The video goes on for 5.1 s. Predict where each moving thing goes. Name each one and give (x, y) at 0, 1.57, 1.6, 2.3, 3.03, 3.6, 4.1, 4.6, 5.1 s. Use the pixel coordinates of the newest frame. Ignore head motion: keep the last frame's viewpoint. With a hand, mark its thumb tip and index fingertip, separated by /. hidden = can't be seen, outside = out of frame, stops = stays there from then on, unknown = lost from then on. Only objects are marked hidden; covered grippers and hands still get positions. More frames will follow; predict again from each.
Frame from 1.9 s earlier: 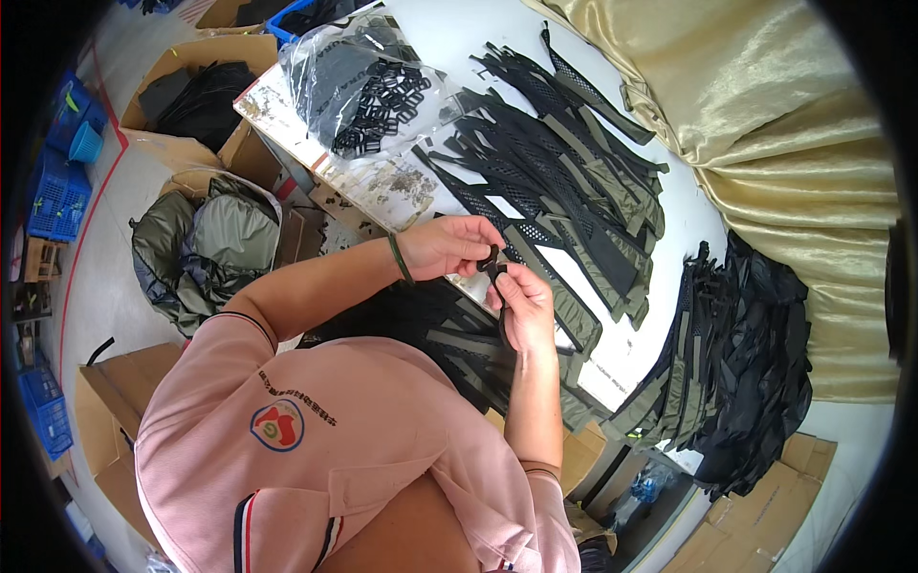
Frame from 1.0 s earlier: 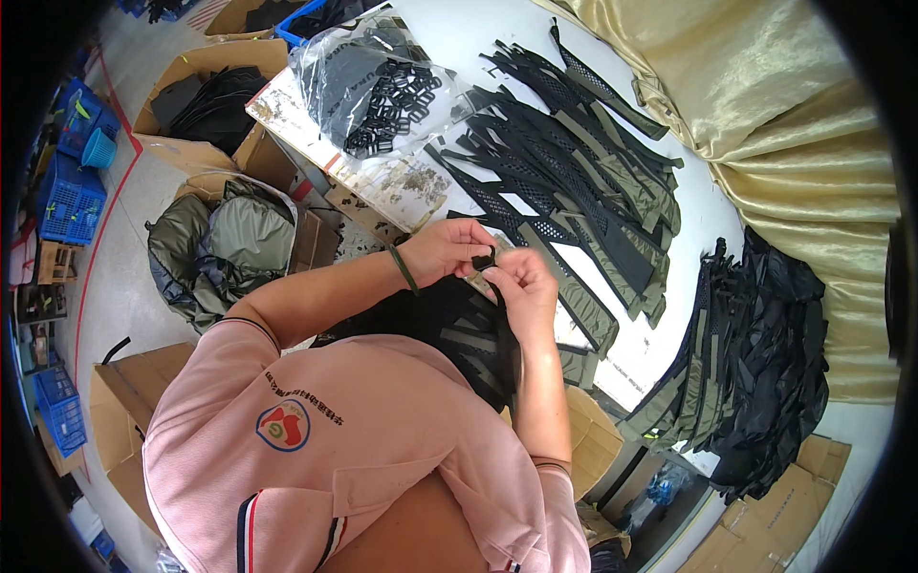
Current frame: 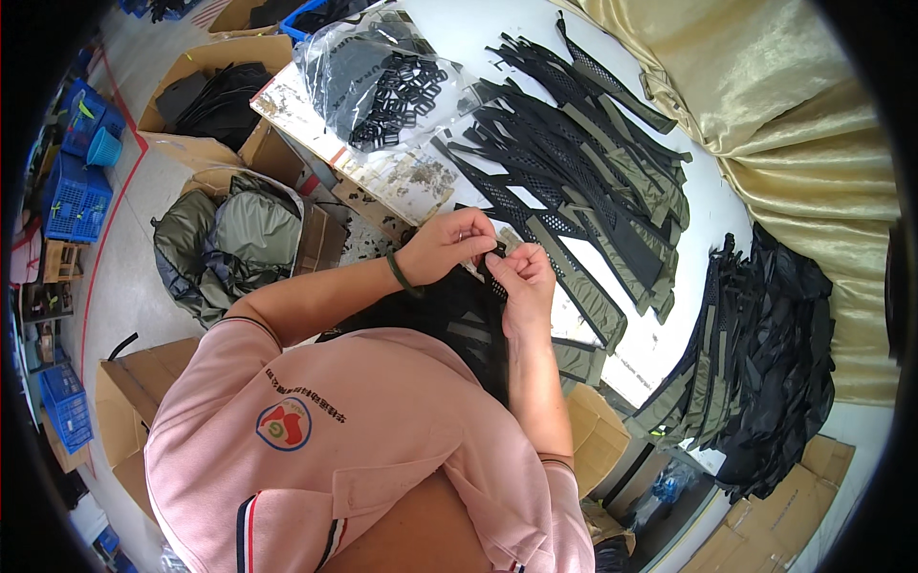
olive and black mesh shoulder strap: (562, 258) (562, 258) (562, 258) (557, 290) (548, 293) (572, 320) (584, 340) (589, 338) (595, 335)
black plastic buckle: (496, 249) (430, 260) (412, 257) hidden hidden hidden hidden hidden hidden
black plastic buckle: hidden hidden hidden hidden hidden (463, 202) (486, 229) (488, 235) (492, 235)
left hand: (491, 250)/(492, 242) (432, 282)/(432, 262) (417, 275)/(416, 257) (468, 200)/(468, 201) (404, 129)/(404, 112) (477, 219)/(478, 206) (472, 235)/(479, 225) (471, 240)/(478, 226) (474, 245)/(482, 229)
right hand: (493, 259)/(514, 255) (513, 243)/(518, 238) (522, 244)/(531, 235) (569, 328)/(563, 309) (467, 236)/(466, 228) (480, 235)/(472, 234) (497, 246)/(489, 243) (491, 247)/(484, 249) (500, 248)/(489, 242)

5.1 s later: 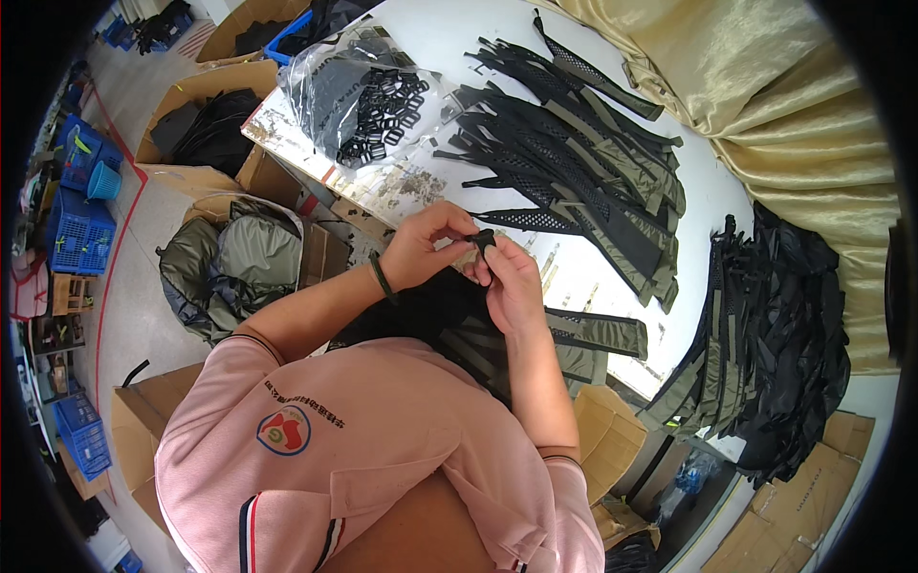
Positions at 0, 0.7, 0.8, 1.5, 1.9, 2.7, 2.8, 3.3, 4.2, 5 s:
olive and black mesh shoulder strap: (562, 324) (561, 324) (561, 319) (566, 318) (567, 317) (564, 296) (565, 295) (568, 301) (512, 330) hidden
olive and black mesh shoulder strap: (591, 77) (591, 77) (591, 77) (591, 77) (591, 77) (591, 77) (591, 77) (591, 77) (591, 77) (595, 106)
black plastic buckle: (482, 238) (485, 240) (486, 240) (477, 246) (474, 245) (482, 259) (482, 264) (488, 265) hidden hidden
left hand: (466, 249)/(471, 233) (469, 253)/(472, 242) (470, 256)/(472, 245) (467, 240)/(475, 238) (472, 233)/(470, 243) (478, 252)/(477, 246) (478, 264)/(477, 254) (474, 275)/(480, 262) (374, 293)/(360, 281) (537, 123)/(579, 164)
right hand: (490, 250)/(479, 245) (490, 249)/(484, 247) (489, 249)/(485, 246) (485, 262)/(480, 252) (479, 272)/(476, 262) (482, 262)/(503, 256) (484, 263)/(504, 258) (495, 259)/(492, 253) (539, 302)/(536, 299) (600, 120)/(606, 115)

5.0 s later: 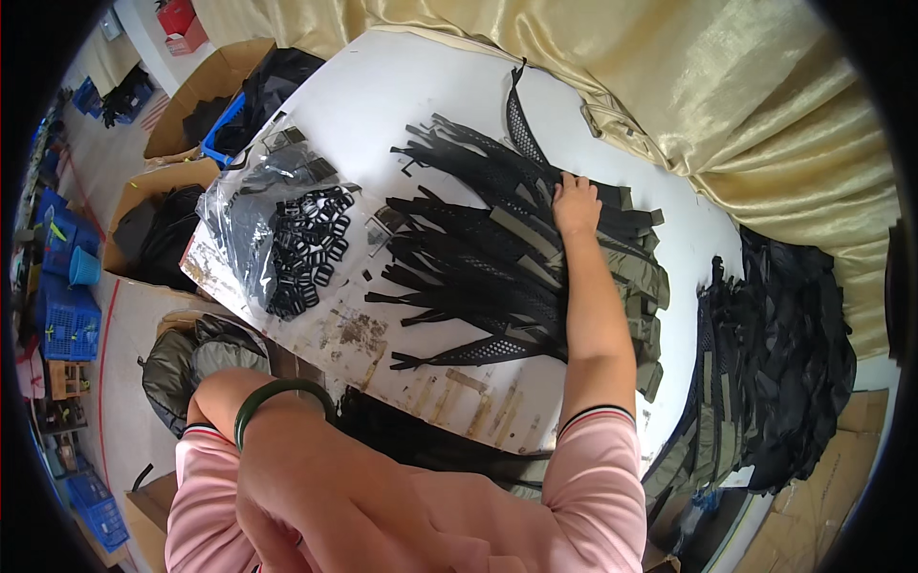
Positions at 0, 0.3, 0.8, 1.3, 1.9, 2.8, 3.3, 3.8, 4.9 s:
olive and black mesh shoulder strap: (552, 175) (561, 208) (516, 458) (490, 505) (490, 457) (484, 444) (501, 450) (514, 486) (518, 488)
black plastic buckle: hidden hidden hidden hidden hidden hidden (402, 267) (406, 400) (420, 417)
left hand: outside outside (432, 349)/(470, 347) (467, 408)/(487, 438) (398, 365)/(394, 362) (369, 265)/(362, 228) (406, 283)/(406, 275) (395, 382)/(400, 391) (417, 408)/(423, 422)
right hand: (560, 187)/(567, 178) (571, 211)/(575, 208) (551, 427)/(551, 415) (537, 482)/(531, 473) (519, 414)/(522, 389) (422, 376)/(417, 364) (443, 375)/(441, 366) (431, 409)/(428, 402) (428, 423)/(430, 418)

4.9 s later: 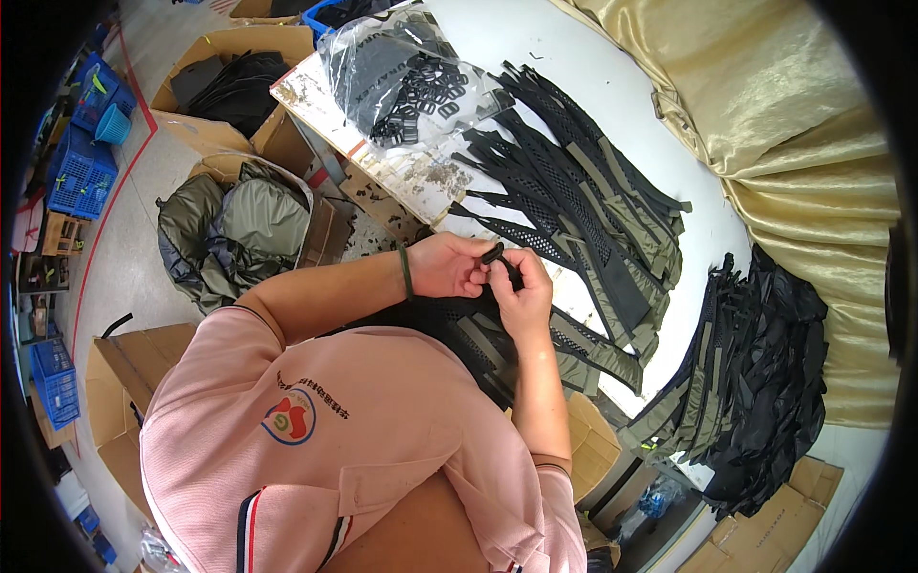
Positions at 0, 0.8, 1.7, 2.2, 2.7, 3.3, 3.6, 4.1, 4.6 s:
olive and black mesh shoulder strap: (571, 337) (574, 320) (573, 328) (521, 325) hidden hidden hidden hidden hidden
olive and black mesh shoulder strap: hidden hidden hidden (594, 251) (590, 274) (555, 316) (564, 317) (575, 322) (584, 331)
black plastic buckle: (492, 255) (504, 252) (506, 274) hidden hidden hidden hidden hidden hidden
left hand: (491, 246)/(494, 259) (507, 240)/(499, 240) (498, 287)/(503, 265) (464, 251)/(465, 231) (555, 202)/(558, 203) (494, 228)/(492, 230) (438, 121)/(437, 108) (430, 117)/(429, 99) (489, 191)/(495, 196)
right hand: (496, 263)/(500, 259) (513, 261)/(516, 255) (517, 260)/(514, 257) (595, 253)/(605, 243) (610, 306)/(612, 295) (495, 248)/(499, 225) (484, 249)/(482, 240) (471, 243)/(472, 241) (513, 244)/(511, 241)

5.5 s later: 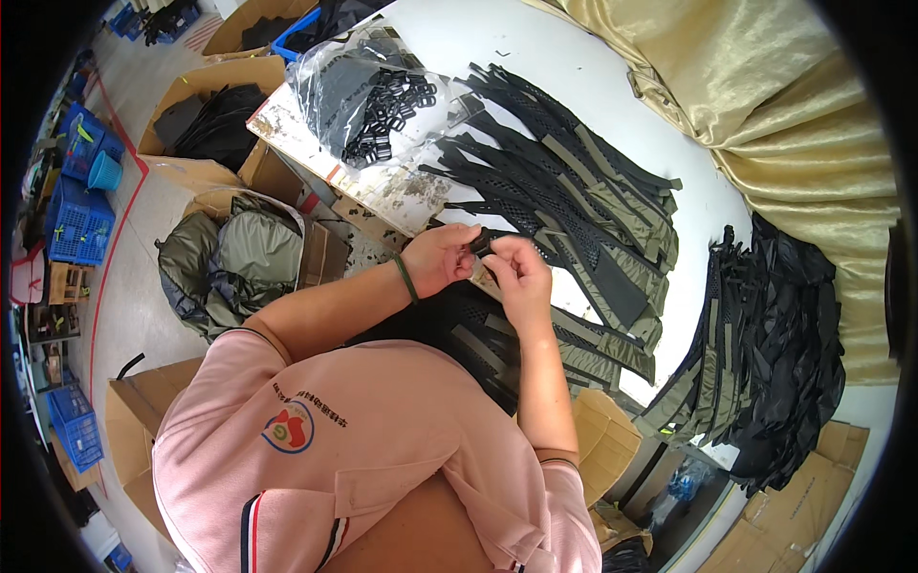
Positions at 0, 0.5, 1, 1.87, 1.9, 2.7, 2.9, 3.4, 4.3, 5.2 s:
olive and black mesh shoulder strap: (574, 327) (575, 313) (574, 309) (579, 309) (578, 309) (581, 313) (574, 324) (517, 321) hidden hidden
olive and black mesh shoulder strap: hidden hidden hidden hidden hidden hidden hidden (580, 244) (560, 316) (569, 324)
black plastic buckle: (479, 245) (485, 253) (481, 256) (492, 273) (491, 274) (496, 273) (477, 289) hidden hidden hidden
left hand: (475, 230)/(478, 237) (489, 234)/(480, 237) (491, 232)/(482, 235) (493, 264)/(495, 256) (492, 266)/(494, 257) (485, 280)/(496, 264) (468, 309)/(477, 284) (484, 234)/(497, 229) (420, 166)/(414, 161) (451, 198)/(455, 204)
right hand: (490, 259)/(493, 246) (488, 269)/(490, 256) (494, 264)/(492, 252) (499, 275)/(502, 282) (498, 277)/(501, 283) (509, 258)/(506, 261) (496, 264)/(494, 270) (580, 258)/(580, 238) (473, 247)/(470, 234) (485, 241)/(483, 235)

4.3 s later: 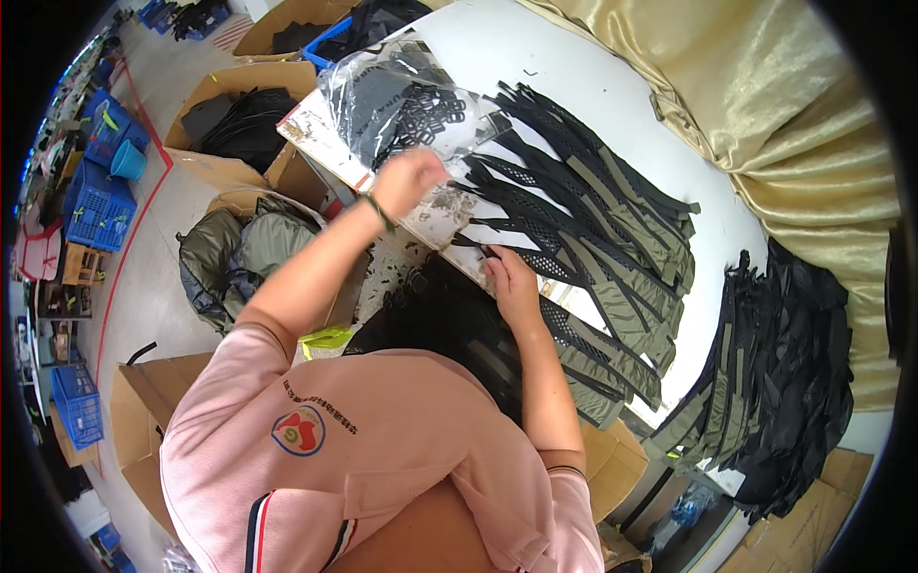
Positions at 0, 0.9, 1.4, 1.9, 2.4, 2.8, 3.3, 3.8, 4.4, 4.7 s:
olive and black mesh shoulder strap: (577, 332) (585, 340) (591, 339) (592, 338) (593, 339) (586, 327) (586, 326) (588, 329) (527, 339) (527, 339)
black plastic buckle: hidden (481, 228) (494, 262) (495, 271) (500, 271) (505, 272) (510, 279) (496, 281) hidden hidden
left hand: (445, 179)/(440, 174) (475, 212)/(479, 218) (494, 244)/(498, 256) (496, 259)/(497, 269) (501, 254)/(497, 263) (509, 257)/(501, 254) (508, 292)/(512, 274) (491, 291)/(497, 282) (424, 261)/(420, 243) (521, 251)/(538, 247)
right hand: (494, 261)/(491, 249) (507, 256)/(504, 249) (505, 274)/(501, 268) (507, 283)/(505, 276) (506, 281)/(507, 270) (507, 281)/(519, 271) (528, 271)/(535, 265) (509, 278)/(508, 276) (609, 280)/(622, 266) (612, 276)/(614, 274)

